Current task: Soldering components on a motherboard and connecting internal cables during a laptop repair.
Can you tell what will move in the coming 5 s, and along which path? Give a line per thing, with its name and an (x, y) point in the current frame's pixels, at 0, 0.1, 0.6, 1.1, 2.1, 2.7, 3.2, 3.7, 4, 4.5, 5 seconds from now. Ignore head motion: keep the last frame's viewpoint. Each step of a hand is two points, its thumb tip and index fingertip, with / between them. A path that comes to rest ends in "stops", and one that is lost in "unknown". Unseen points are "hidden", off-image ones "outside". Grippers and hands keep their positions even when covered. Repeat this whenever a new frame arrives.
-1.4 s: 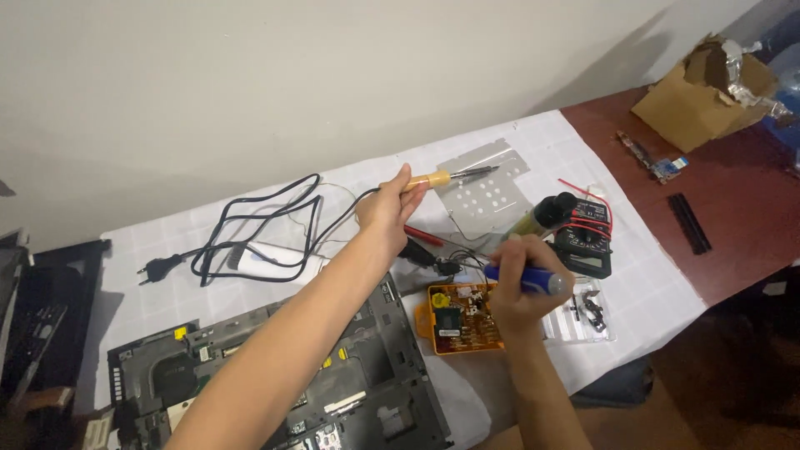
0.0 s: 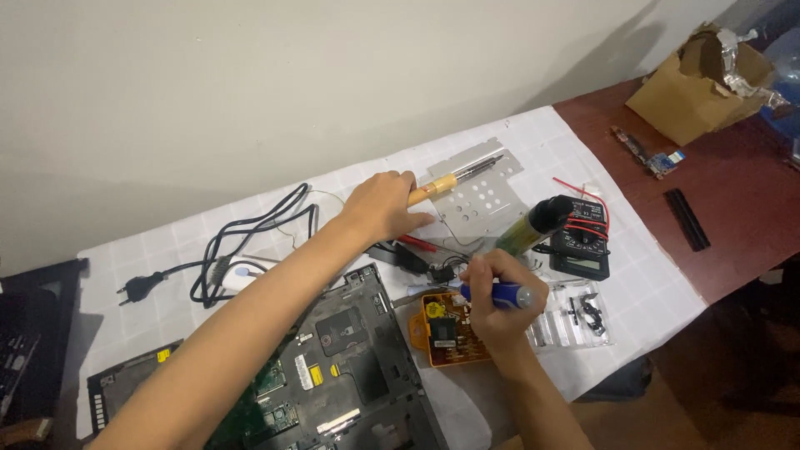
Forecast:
wooden-handled soldering iron: (442, 185) (442, 185) (442, 183) (439, 188) (408, 234) stops
blue-handled screwdriver: (478, 292) (477, 292) (482, 292) (485, 294) outside outside outside (325, 398) (309, 404) (243, 370) (255, 375)
left hand: (432, 219)/(408, 201) (433, 217)/(410, 194) (426, 209)/(409, 185) (363, 222)/(383, 208) outside outside outside/(235, 433) outside outside/(149, 440) outside/(161, 438) outside/(163, 437)
right hand: (476, 258)/(469, 275) (478, 257)/(469, 277) (486, 258)/(473, 278) (496, 258)/(480, 282) outside outside outside (352, 397)/(350, 385) (326, 397)/(326, 394) (246, 357)/(258, 353) (262, 350)/(275, 354)

